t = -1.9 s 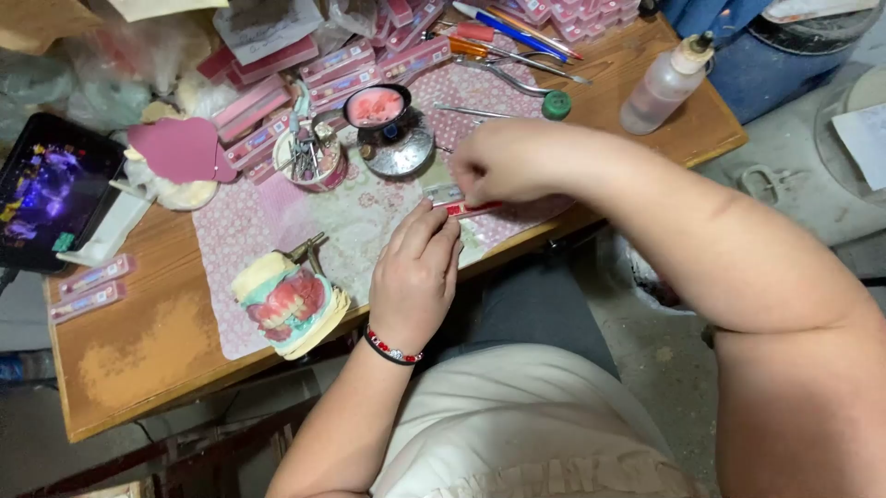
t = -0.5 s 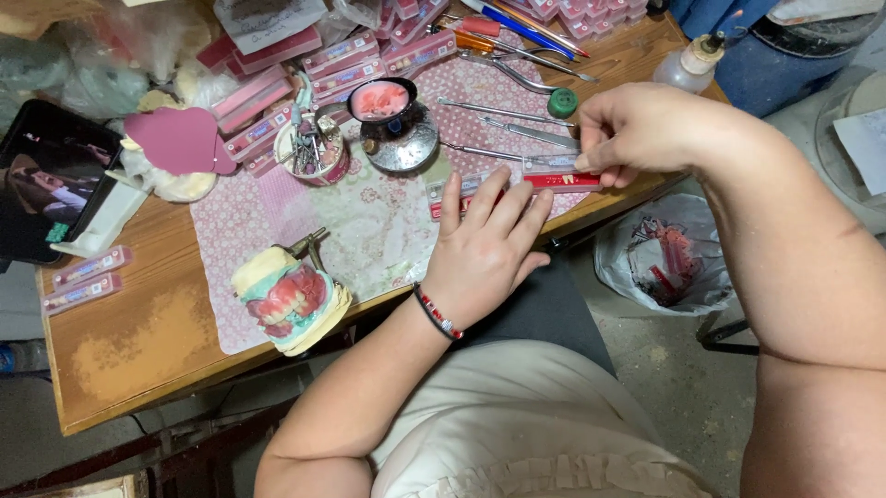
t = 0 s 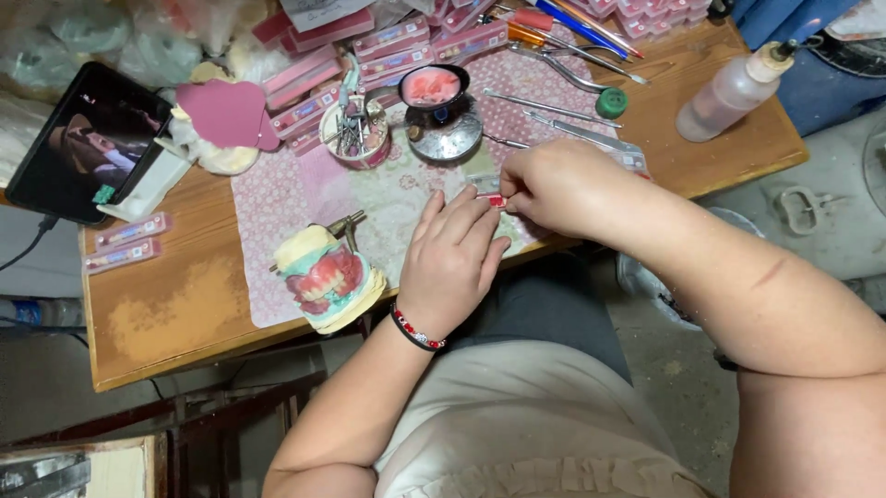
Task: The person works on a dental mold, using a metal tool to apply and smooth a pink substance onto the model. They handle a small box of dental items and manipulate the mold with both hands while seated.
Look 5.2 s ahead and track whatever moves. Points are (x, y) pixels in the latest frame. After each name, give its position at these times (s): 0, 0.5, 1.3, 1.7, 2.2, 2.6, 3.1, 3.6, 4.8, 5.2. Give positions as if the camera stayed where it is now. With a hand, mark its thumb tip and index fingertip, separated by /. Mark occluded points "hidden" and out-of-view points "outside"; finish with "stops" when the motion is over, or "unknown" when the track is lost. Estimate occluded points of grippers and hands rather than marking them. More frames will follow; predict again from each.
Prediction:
clear denture teeth case with red insert: (485, 199) (486, 199) (508, 185) (508, 185) (508, 185) (508, 185) (508, 185) (508, 185) hidden hidden
clear denture teeth case with red insert: (620, 160) (610, 165) (595, 173) (594, 171) (603, 171) (599, 178) (600, 175) hidden hidden hidden
left hand: (510, 240)/(497, 211) (510, 238)/(498, 209) (588, 251)/(588, 188) (588, 251)/(588, 189) (588, 249)/(587, 189) (586, 252)/(584, 190) (597, 263)/(595, 200) (589, 261)/(592, 231) (370, 415)/(367, 402) (210, 406)/(175, 375)
right hand: (509, 203)/(517, 192) (500, 201)/(515, 196) (605, 172)/(615, 180) (611, 175)/(620, 176) (621, 156)/(621, 152) (621, 175)/(636, 172) (625, 185)/(626, 195) (665, 14)/(665, 6) (754, 266)/(765, 258) (635, 240)/(646, 256)

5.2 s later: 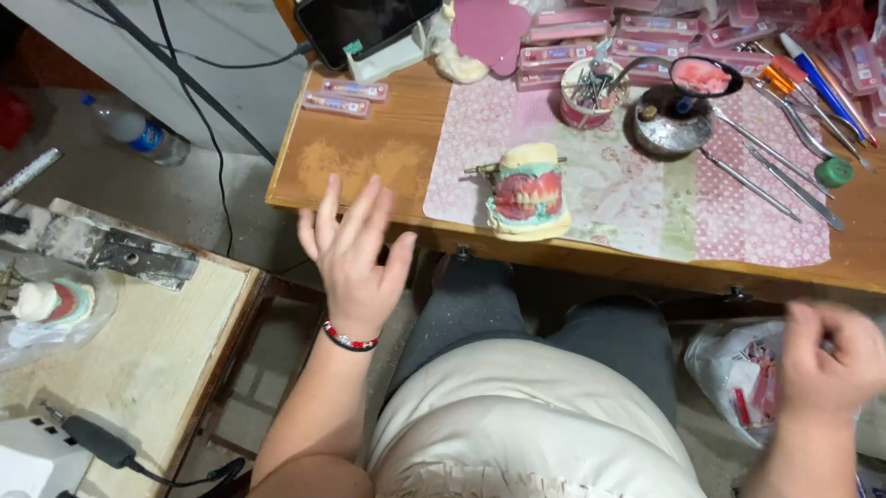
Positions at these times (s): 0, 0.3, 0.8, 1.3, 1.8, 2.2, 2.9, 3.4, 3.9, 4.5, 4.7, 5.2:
labelled plastic case of denture teeth: (336, 104) (336, 104) (336, 104) (347, 118) (369, 149) (366, 156) (357, 191) (383, 166) (396, 150) (403, 141) (403, 120) (408, 118)
labelled plastic case of denture teeth: (354, 89) (354, 89) (354, 89) (354, 89) (354, 89) (354, 89) (354, 89) (354, 89) (354, 89) (342, 106) (301, 116) (340, 219)
left hand: (412, 232)/(394, 195) (427, 193)/(411, 142) (434, 149)/(446, 129) (382, 141)/(347, 88) (357, 158)/(343, 125) (348, 164)/(331, 151) (354, 199)/(342, 186) (379, 182)/(361, 141) (361, 144)/(358, 95) (338, 127)/(323, 97) (294, 135)/(282, 119) (350, 223)/(343, 209)
right hand: (802, 299)/(804, 319) (680, 207)/(704, 186) (657, 186)/(682, 158) (656, 188)/(669, 166) (657, 186)/(668, 166) (658, 215)/(652, 219) (350, 190)/(348, 182) (384, 144)/(394, 136) (361, 211)/(370, 151) (355, 209)/(382, 140) (343, 185)/(384, 117) (350, 219)/(350, 208)

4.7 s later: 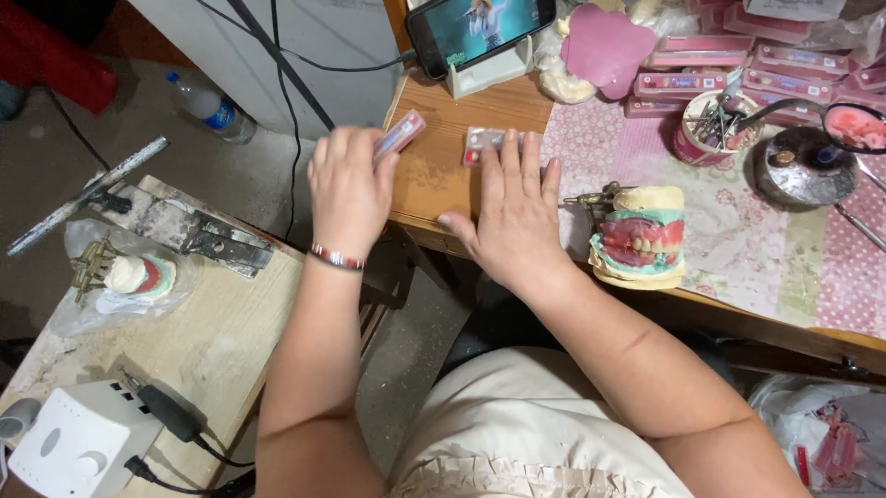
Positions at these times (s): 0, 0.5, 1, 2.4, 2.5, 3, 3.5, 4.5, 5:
labelled plastic case of denture teeth: (397, 136) (432, 248) (434, 232) (428, 154) stops
dental mold on hinged articulator: (641, 238) (641, 238) (641, 238) (652, 245) (661, 251) (651, 196) (618, 189) (743, 259) (802, 251)
metal wax spatula: (862, 230) (862, 230) (862, 230) outside outside outside (710, 261) outside outside
left hand: (392, 157)/(382, 140) (445, 256)/(438, 240) (451, 260)/(425, 214) (649, 223)/(706, 181) (664, 233)/(714, 190) (663, 198)/(675, 137) (634, 184)/(629, 128) (723, 238)/(787, 201) (773, 216)/(827, 186)
right hand: (440, 215)/(488, 147) (448, 255)/(446, 240) (468, 215)/(468, 193) outside outside (862, 290)/(826, 282) (616, 315)/(667, 248) outside outside

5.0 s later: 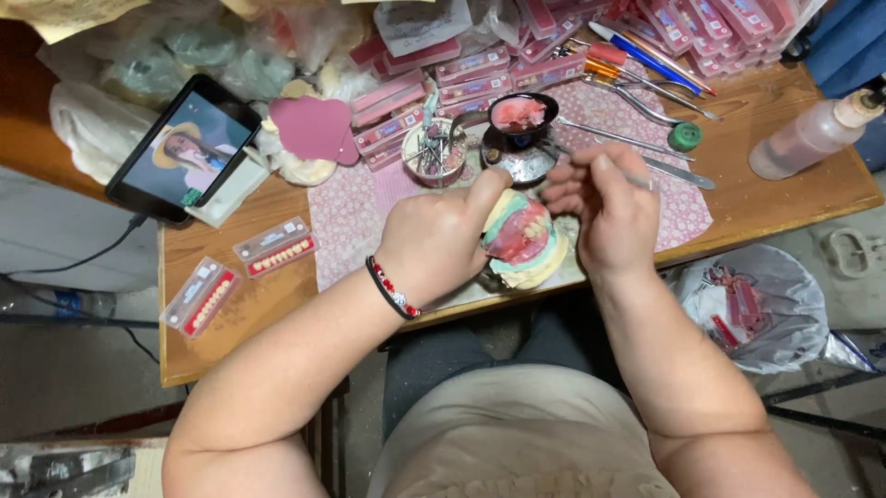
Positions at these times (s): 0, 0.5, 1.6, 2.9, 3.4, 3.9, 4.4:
dental mold on hinged articulator: (521, 238) (499, 237) (452, 223) (448, 228) stops
metal wax spatula: (609, 170) (582, 222) (611, 147) (601, 149) stops
left hand: (482, 224)/(498, 185) (480, 225)/(471, 174) (444, 215)/(410, 175) (436, 222)/(398, 190) stops
right hand: (601, 158)/(576, 154) (550, 229)/(562, 205) (583, 130)/(575, 133) (597, 134)/(582, 141) stops

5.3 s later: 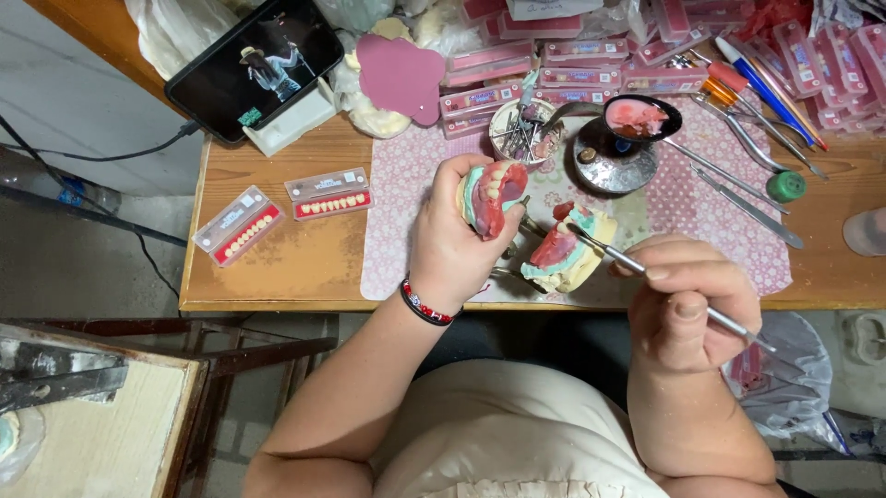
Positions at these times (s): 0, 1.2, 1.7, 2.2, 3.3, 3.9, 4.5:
metal wax spatula: (667, 284) (666, 245) (741, 165) (735, 202) (673, 264) (670, 315) (700, 288)
right hand: (685, 298)/(659, 281) (714, 243)/(672, 244) (759, 146)/(720, 150) (766, 187)/(720, 191) (711, 270)/(676, 263) (675, 321)/(645, 307) (729, 290)/(688, 290)

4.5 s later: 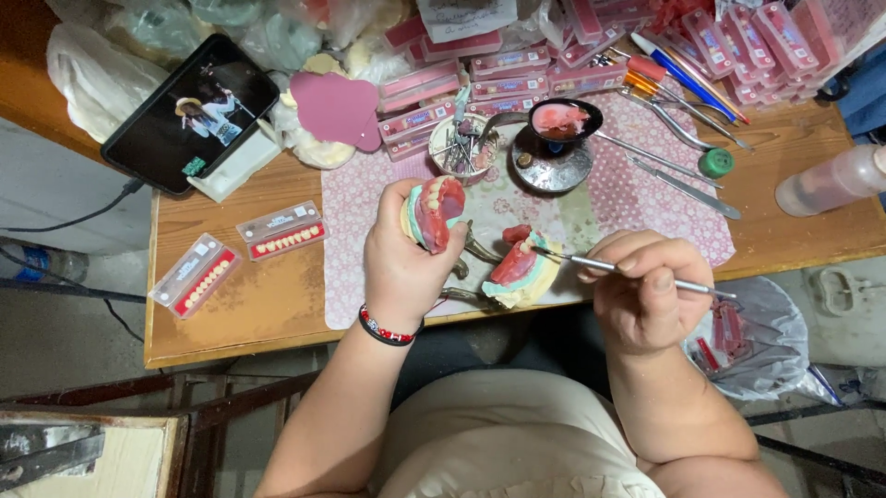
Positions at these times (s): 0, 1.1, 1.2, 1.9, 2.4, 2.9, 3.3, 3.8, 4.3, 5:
dental mold on hinged articulator: (479, 243) (477, 243) (478, 242) (478, 243) (506, 264) (530, 256) (525, 255) (522, 254) (517, 252) (511, 255)
metal wax spatula: (637, 273) (604, 229) (604, 235) (671, 186) (658, 149) (661, 165) (645, 204) (625, 214) (655, 143) (625, 206)
left hand: (458, 228)/(425, 189) (457, 226)/(423, 186) (458, 228)/(424, 188) (460, 225)/(426, 188) (486, 244)/(464, 192) (489, 239)/(504, 173) (480, 238)/(497, 178) (489, 233)/(493, 177) (512, 244)/(490, 178) (502, 234)/(497, 179)
right hand: (661, 272)/(627, 277) (633, 217)/(612, 221) (632, 218)/(611, 224) (702, 174)/(664, 175) (667, 128)/(630, 132) (684, 147)/(646, 158) (659, 196)/(633, 198) (632, 206)/(606, 203) (669, 125)/(641, 132) (643, 195)/(610, 203)

